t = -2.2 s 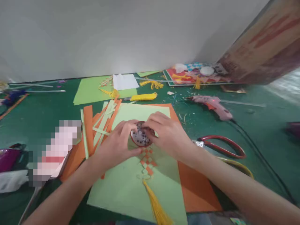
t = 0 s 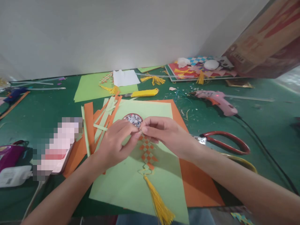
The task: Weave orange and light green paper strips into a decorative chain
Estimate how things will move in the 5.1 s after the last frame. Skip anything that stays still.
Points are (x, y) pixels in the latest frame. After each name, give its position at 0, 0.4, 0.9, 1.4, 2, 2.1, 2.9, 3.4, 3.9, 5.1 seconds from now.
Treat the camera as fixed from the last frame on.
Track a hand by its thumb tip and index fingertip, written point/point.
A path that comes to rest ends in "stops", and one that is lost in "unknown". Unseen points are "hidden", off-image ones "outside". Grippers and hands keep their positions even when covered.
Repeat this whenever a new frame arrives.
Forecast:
left hand: (137, 134)/(139, 139) (138, 130)/(142, 140) (141, 129)/(144, 140) stops
right hand: (140, 127)/(144, 134) (142, 127)/(143, 133) (144, 127)/(143, 132) (146, 128)/(143, 133) stops

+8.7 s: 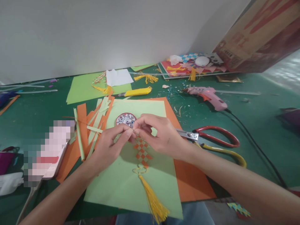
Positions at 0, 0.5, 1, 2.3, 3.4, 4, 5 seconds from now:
tiny googly eye: (133, 129) (133, 129) (133, 129) (131, 129) (139, 125) hidden hidden
left hand: (131, 130)/(132, 142) (131, 130)/(133, 141) (130, 130)/(131, 140) (127, 133)/(129, 135) (145, 154)/(145, 156) (140, 148)/(139, 151) (140, 147)/(139, 151)
right hand: (137, 129)/(137, 134) (137, 129)/(137, 134) (136, 128)/(137, 133) (138, 128)/(135, 133) (144, 124)/(144, 128) (143, 125)/(142, 128) (147, 126)/(143, 130)

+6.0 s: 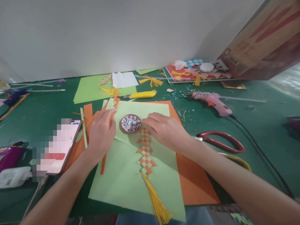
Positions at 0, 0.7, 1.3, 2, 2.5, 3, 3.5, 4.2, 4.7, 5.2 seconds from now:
tiny googly eye: hidden hidden hidden hidden (138, 120) (141, 126) stops
left hand: (112, 117)/(118, 112) (125, 121)/(127, 120) (124, 119)/(128, 119) (125, 117)/(127, 121) (136, 119)/(135, 124) (141, 125)/(140, 131) (140, 125)/(140, 131) (139, 126)/(139, 132) stops
right hand: (150, 123)/(143, 125) (147, 127)/(139, 129) (144, 129)/(136, 129) (145, 129)/(137, 128) (144, 123)/(140, 123) (144, 127)/(140, 129) stops

